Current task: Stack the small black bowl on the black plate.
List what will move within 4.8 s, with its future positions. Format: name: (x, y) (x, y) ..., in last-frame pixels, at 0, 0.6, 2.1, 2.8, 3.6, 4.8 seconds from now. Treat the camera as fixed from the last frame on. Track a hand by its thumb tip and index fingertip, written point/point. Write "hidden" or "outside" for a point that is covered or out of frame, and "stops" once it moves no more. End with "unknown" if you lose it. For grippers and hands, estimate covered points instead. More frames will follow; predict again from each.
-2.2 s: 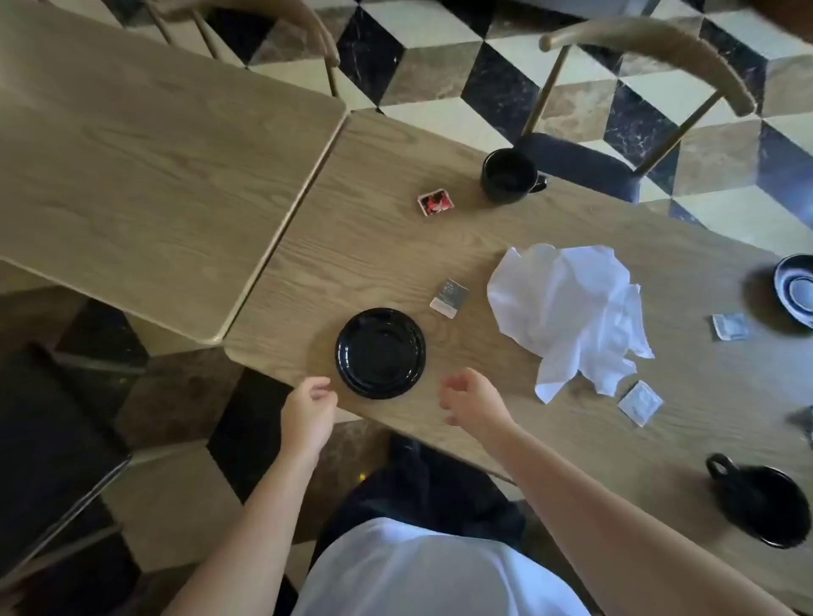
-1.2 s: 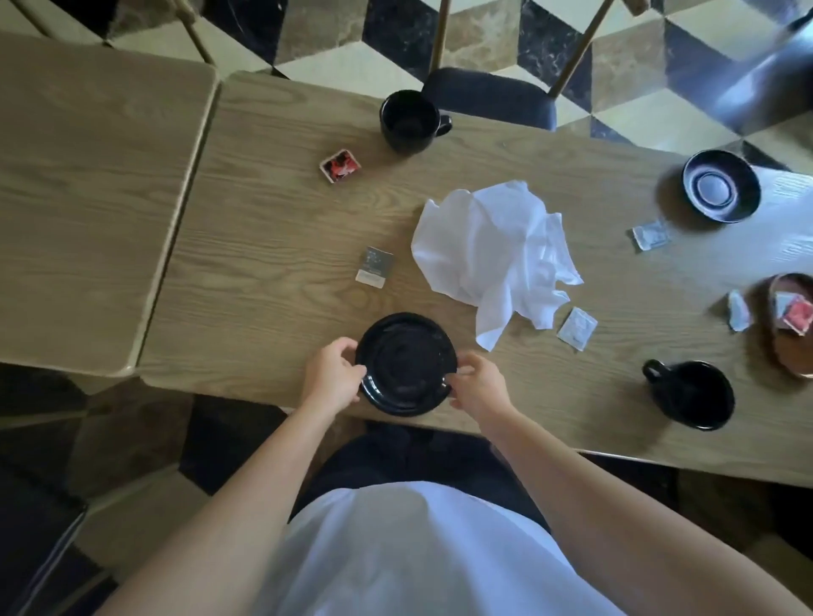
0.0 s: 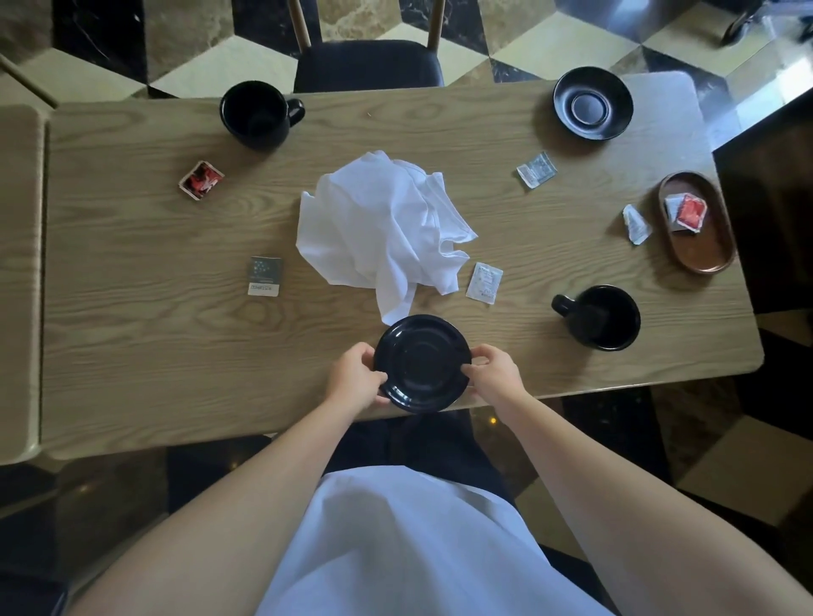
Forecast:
black plate: (423, 363) (408, 352) stops
black saucer with center ring: (593, 104) (593, 104) (534, 92) (405, 113) (411, 115) (413, 114)
left hand: (378, 379)/(380, 367) (432, 285)/(418, 282) (491, 105)/(501, 94) (367, 128)/(367, 113) (370, 128)/(367, 121) (248, 131)/(236, 130)
right hand: (465, 365)/(463, 355) (487, 312)/(491, 306) (567, 111)/(568, 105) (444, 124)/(443, 131) (449, 124)/(447, 130) (293, 114)/(290, 102)

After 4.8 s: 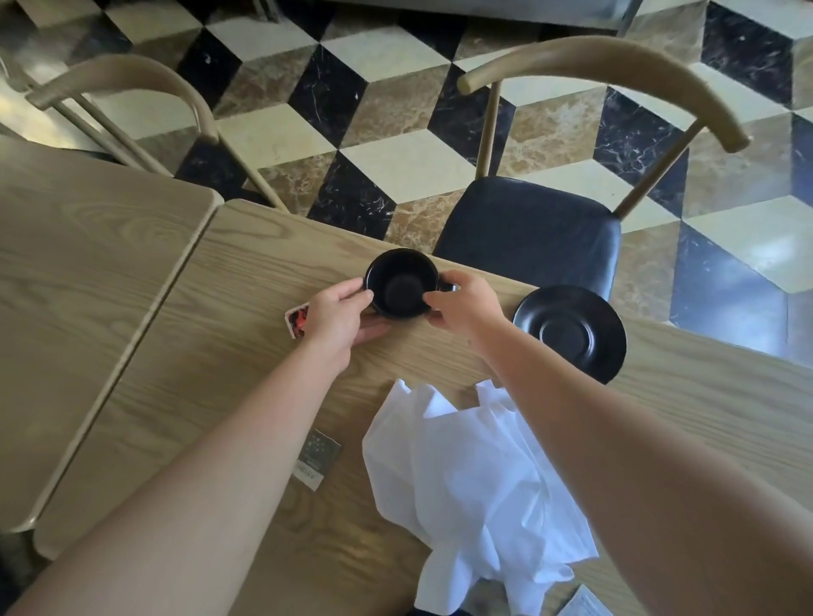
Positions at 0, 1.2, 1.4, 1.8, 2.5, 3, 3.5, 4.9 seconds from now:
small black bowl-like cup: (401, 283) (572, 329) (573, 331) (581, 337) stops
left hand: (371, 297)/(362, 284) (533, 325)/(535, 304) (532, 327)/(532, 307) (602, 400)/(578, 392) outside outside outside outside
right hand: (425, 297)/(427, 287) (600, 349)/(610, 333) (602, 350)/(609, 332) (679, 458)/(703, 456) outside outside outside outside

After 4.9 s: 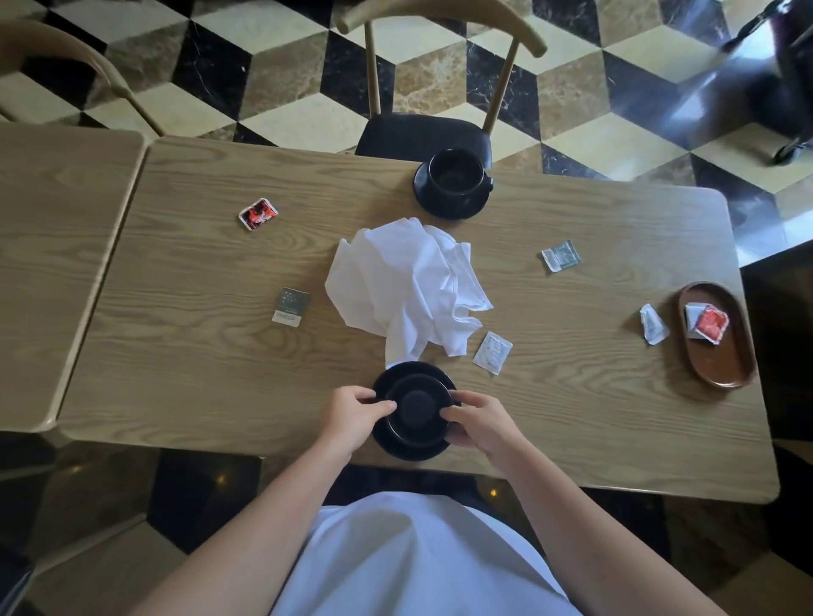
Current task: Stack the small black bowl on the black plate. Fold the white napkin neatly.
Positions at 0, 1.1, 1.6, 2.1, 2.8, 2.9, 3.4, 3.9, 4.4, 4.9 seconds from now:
white cloth napkin: (398, 285) (388, 268) (335, 249) (297, 234) (124, 288) (128, 291) (148, 151) (171, 218) (219, 305) (220, 299)
left hand: (395, 405)/(375, 394) (387, 294)/(379, 306) (291, 232)/(291, 237) (157, 254)/(248, 323) outside outside outside (3, 226)/(23, 222) (102, 386)/(94, 391) (90, 359)/(87, 356)
right hand: (443, 415)/(436, 397) (414, 289)/(398, 324) (371, 224)/(377, 233) (174, 225)/(180, 243) (173, 268)/(157, 272) (197, 282)/(184, 282) (212, 52)/(211, 59) (244, 250)/(249, 236) (295, 395)/(300, 396) (312, 389)/(322, 385)

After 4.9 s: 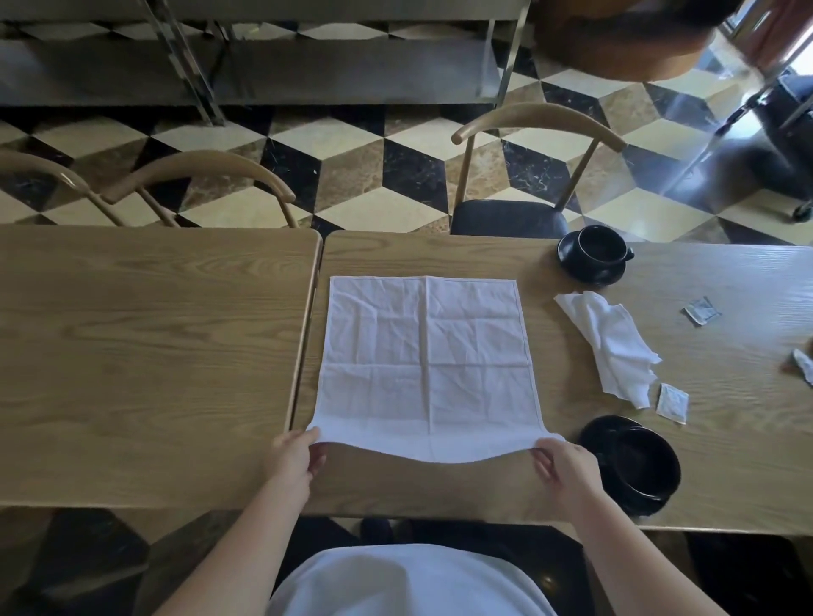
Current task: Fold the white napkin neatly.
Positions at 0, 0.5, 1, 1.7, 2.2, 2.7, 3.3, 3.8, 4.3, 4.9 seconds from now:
white cloth napkin: (427, 367) (430, 338) (429, 321) (429, 319) (429, 314) (429, 314) (429, 316) (428, 320) (433, 253) (427, 369)
left hand: (320, 431)/(310, 429) (323, 339)/(322, 339) (339, 296)/(340, 297) (334, 285)/(333, 286) (330, 276)/(322, 290) (406, 334)/(416, 342) (334, 337)/(346, 359) (419, 350)/(425, 360) (372, 238)/(375, 235) (410, 436)/(413, 438)
right hand: (536, 447)/(543, 442) (545, 343)/(540, 337) (522, 289)/(527, 297) (515, 278)/(521, 283) (520, 274)/(530, 288) (424, 354)/(419, 355) (510, 350)/(503, 351) (473, 289)/(481, 275) (480, 231)/(492, 240) (471, 427)/(469, 432)

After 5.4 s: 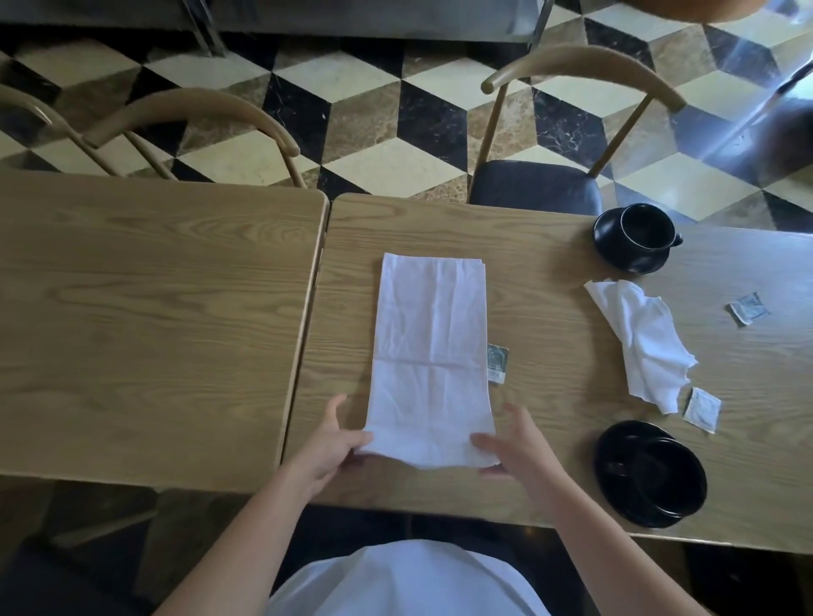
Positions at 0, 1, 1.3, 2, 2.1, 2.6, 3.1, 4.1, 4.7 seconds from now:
white cloth napkin: (429, 362) (434, 306) (432, 306) (434, 303) (432, 306) (433, 306) (433, 306) (430, 357) (428, 355)
left hand: (372, 439)/(357, 406) (389, 261)/(389, 264) (388, 261)/(389, 265) (414, 354)/(424, 353) (408, 354)/(415, 355) (382, 339)/(382, 338) (383, 341)/(375, 352) (368, 372)/(370, 377) (366, 330)/(371, 334)
right hand: (471, 437)/(491, 413) (481, 277)/(484, 289) (482, 278)/(479, 286) (432, 363)/(420, 354) (442, 361)/(429, 356) (478, 346)/(473, 341) (480, 352)/(484, 361) (489, 371)/(486, 375) (486, 331)/(479, 341)

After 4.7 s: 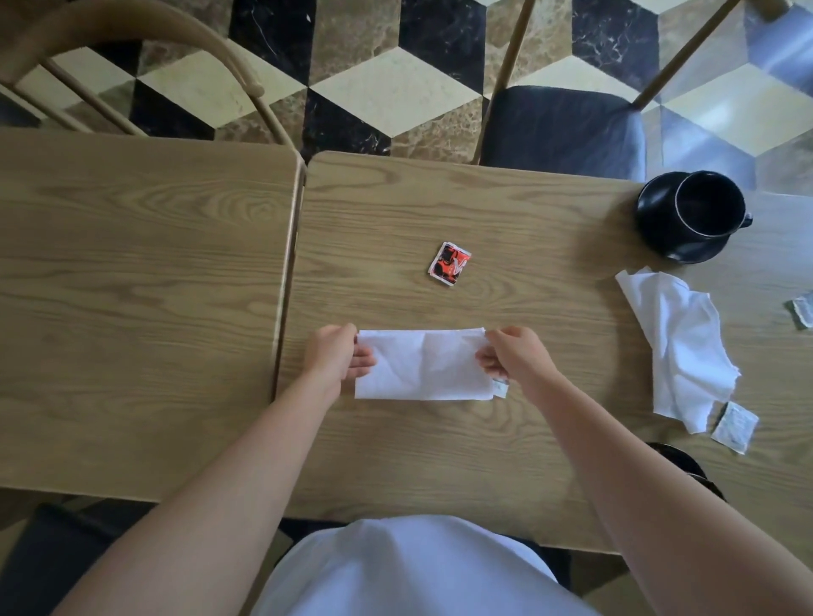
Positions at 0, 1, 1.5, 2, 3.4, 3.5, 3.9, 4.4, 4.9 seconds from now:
white cloth napkin: (423, 365) (423, 365) (422, 365) (412, 361) (437, 370) (439, 368) (439, 358) stops
left hand: (351, 335)/(358, 338) (371, 385)/(368, 388) (356, 399)/(365, 407) (430, 369)/(441, 386) (407, 378)/(416, 387) (407, 360)/(418, 372) (404, 322)/(411, 335) (423, 380)/(419, 341) (407, 358)/(386, 352)
right hand: (492, 338)/(484, 348) (460, 394)/(455, 398) (468, 345)/(470, 324) (442, 342)/(447, 340) (470, 392)/(460, 391) (474, 379)/(465, 382) (469, 333)/(468, 340) (445, 380)/(452, 353) (462, 346)/(475, 321)

